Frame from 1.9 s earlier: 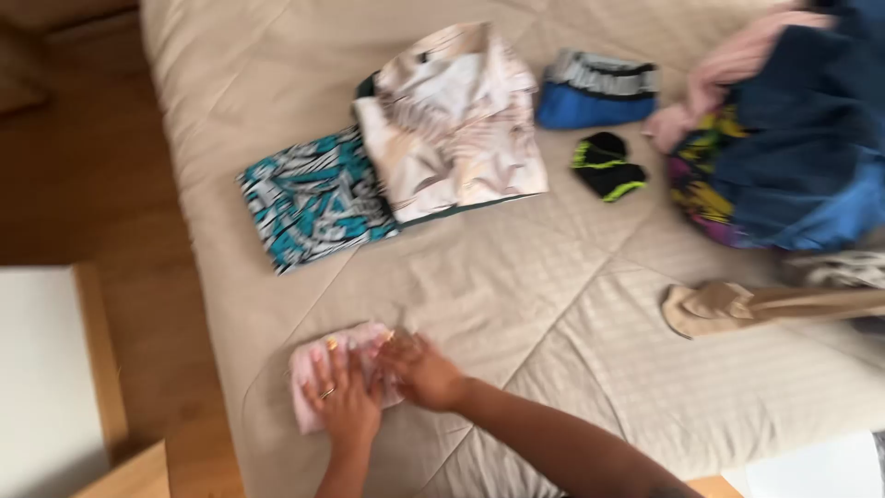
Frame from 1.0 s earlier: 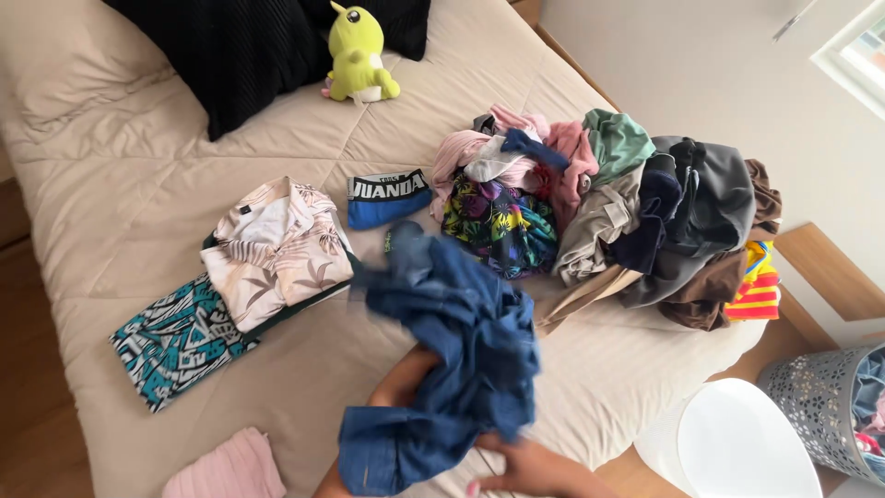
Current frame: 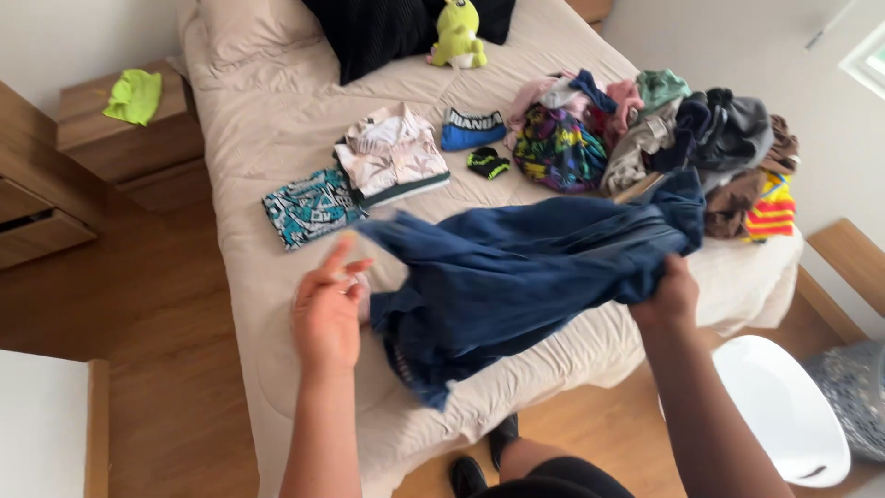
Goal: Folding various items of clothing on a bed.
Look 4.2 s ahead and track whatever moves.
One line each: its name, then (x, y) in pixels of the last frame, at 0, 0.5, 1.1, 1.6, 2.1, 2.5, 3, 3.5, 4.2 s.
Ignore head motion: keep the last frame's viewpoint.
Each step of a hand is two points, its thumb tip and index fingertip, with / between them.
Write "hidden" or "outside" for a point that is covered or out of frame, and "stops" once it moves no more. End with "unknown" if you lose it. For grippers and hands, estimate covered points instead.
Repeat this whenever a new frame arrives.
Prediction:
blue denim shirt: (519, 277) (551, 312) (626, 347) (695, 351) (860, 426) (883, 451) (836, 408) (873, 419) (827, 444)
left hand: (332, 286)/(329, 281) (434, 340)/(431, 357) (631, 309)/(596, 299) (671, 274)/(671, 264) (827, 399)/(825, 368) (884, 351)/(884, 377) (868, 353)/outside outside (782, 324)/(776, 318)
right hand: (667, 249)/(655, 227) (785, 341)/(763, 322) (661, 305)/(734, 234) (840, 335)/(846, 312) outside outside outside outside outside

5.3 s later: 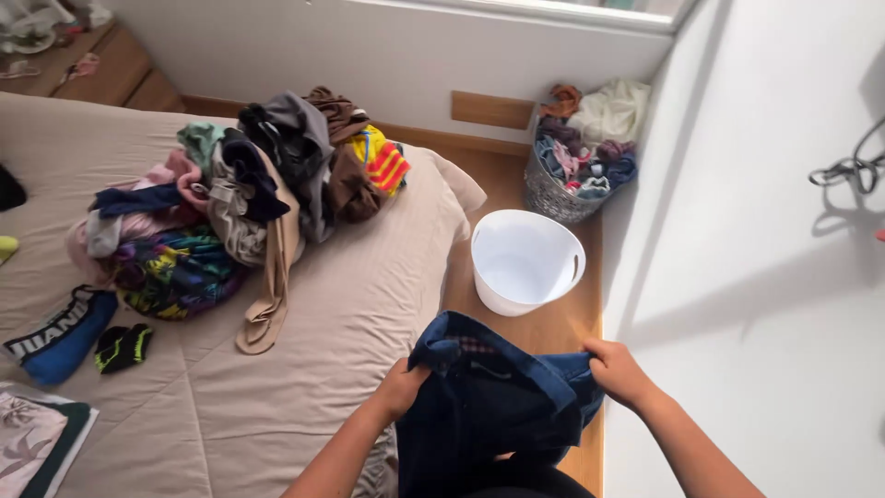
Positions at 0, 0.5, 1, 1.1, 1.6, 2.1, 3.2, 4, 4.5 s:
blue denim shirt: (491, 404) (474, 292) (155, 368) (139, 456) outside outside outside outside outside
left hand: (433, 360)/(440, 368) (290, 335)/(277, 319) unknown
right hand: (596, 360)/(583, 356) (575, 136)/(560, 129) (470, 480)/(419, 473) outside outside (302, 339)/(306, 338) (228, 345)/(239, 330) (182, 352)/(205, 358) (123, 345)/(119, 344)

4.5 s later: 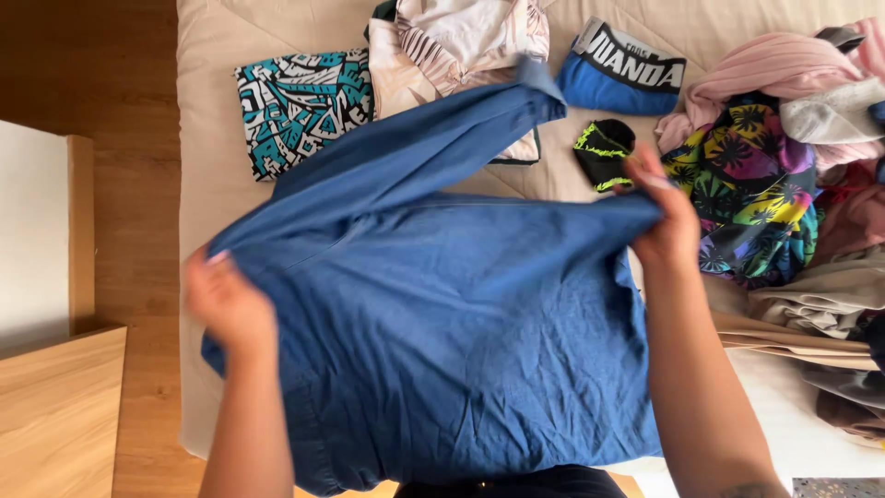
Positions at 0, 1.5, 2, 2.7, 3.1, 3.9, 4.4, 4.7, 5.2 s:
blue denim shirt: (449, 318) (444, 282) (444, 282) (444, 282) (444, 282) (436, 330) (436, 308) (455, 306) (475, 308)
black and neon green socks: (604, 152) (604, 152) (717, 29) (701, 14) stops
left hand: (222, 248)/(219, 241) (483, 277)/(452, 239) (503, 264)/(480, 227) (464, 196)/(460, 178) (509, 330)/(476, 287) (559, 321)/(545, 294) (611, 275)/(611, 271) (632, 227)/(631, 229) (660, 256)/(664, 253)
right hand: (644, 182)/(634, 159) (635, 164)/(646, 160) (618, 109)/(646, 108) (639, 123)/(654, 109) (551, 287)/(564, 248) (577, 485)/(575, 461) (611, 407)/(620, 398) (652, 416)/(663, 412) (684, 399)/(693, 386)

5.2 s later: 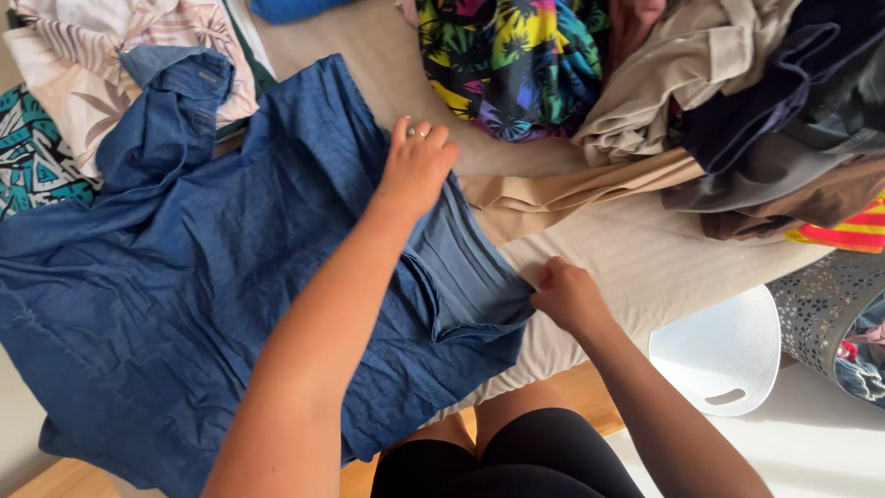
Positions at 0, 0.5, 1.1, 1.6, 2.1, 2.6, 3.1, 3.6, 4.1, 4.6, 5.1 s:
blue denim shirt: (235, 290) (254, 288) (249, 299) (243, 281) (243, 271) (229, 269) (244, 254) (262, 270) (262, 270) (327, 279) (348, 282)
left hand: (445, 165)/(447, 160) (430, 220)/(399, 214) (363, 79)/(327, 61) (392, 82)/(357, 62) (405, 57)/(379, 70) (339, 112)/(334, 91) (357, 50)/(336, 47) (369, 102)/(344, 77) (353, 165)/(336, 139) (298, 452)/(281, 456) (313, 489)/(319, 474)
right hand: (537, 294)/(541, 278) (512, 345)/(517, 340) (550, 353)/(556, 341) unknown

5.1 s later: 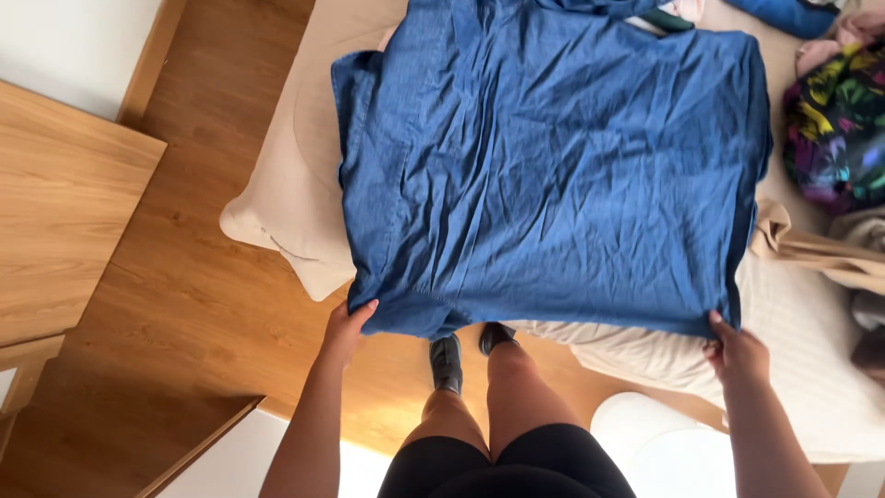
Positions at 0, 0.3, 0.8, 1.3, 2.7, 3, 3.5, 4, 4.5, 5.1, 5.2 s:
blue denim shirt: (546, 173) (541, 162) (541, 118) (552, 105) (551, 124) (559, 97) (547, 106) (544, 125) stops
left hand: (377, 305)/(377, 301) (352, 227)/(370, 223) (371, 182)/(333, 177) (385, 191)/(401, 189) (437, 157)/(431, 166) (470, 97)/(448, 77) (463, 128)/(447, 118) (469, 203)/(491, 179) (456, 201)/(483, 179) (494, 151)/(473, 112) (484, 157)/(463, 117)
right hand: (714, 316)/(720, 328) (778, 269)/(780, 270) (668, 208)/(688, 193) (595, 235)/(631, 188) (735, 181)/(761, 156) (741, 166)/(766, 150) (729, 191)/(743, 194) (681, 233)/(683, 232) (760, 247)/(764, 240) (621, 155)/(653, 130) (674, 170)/(719, 151)

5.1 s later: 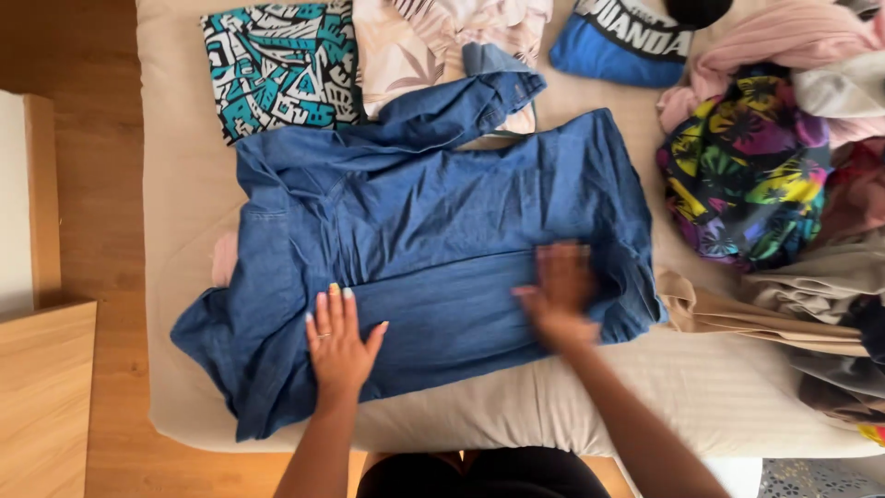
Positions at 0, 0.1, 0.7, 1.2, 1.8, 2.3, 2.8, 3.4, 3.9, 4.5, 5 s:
blue denim shirt: (429, 256) (429, 256) (446, 250) (430, 316) (418, 318) (420, 325) (427, 326) (438, 326) (427, 318) (424, 305) (411, 322)
left hand: (385, 318)/(347, 287) (378, 322)/(340, 291) (291, 167)/(234, 149) (311, 382)/(313, 367) (341, 359)/(312, 321) (362, 376)/(311, 328) (245, 293)/(197, 307) (288, 313)/(247, 311) (350, 306)/(316, 265) (436, 323)/(420, 266) (422, 329)/(402, 274)
right hand: (516, 291)/(543, 248) (579, 280)/(622, 243) (598, 140)/(601, 91) (638, 257)/(629, 250) (529, 186)/(530, 172) (623, 285)/(626, 274) (604, 226)/(649, 218) (617, 196)/(643, 205) (600, 229)/(627, 210) (624, 258)/(621, 251) (660, 275)/(658, 268)

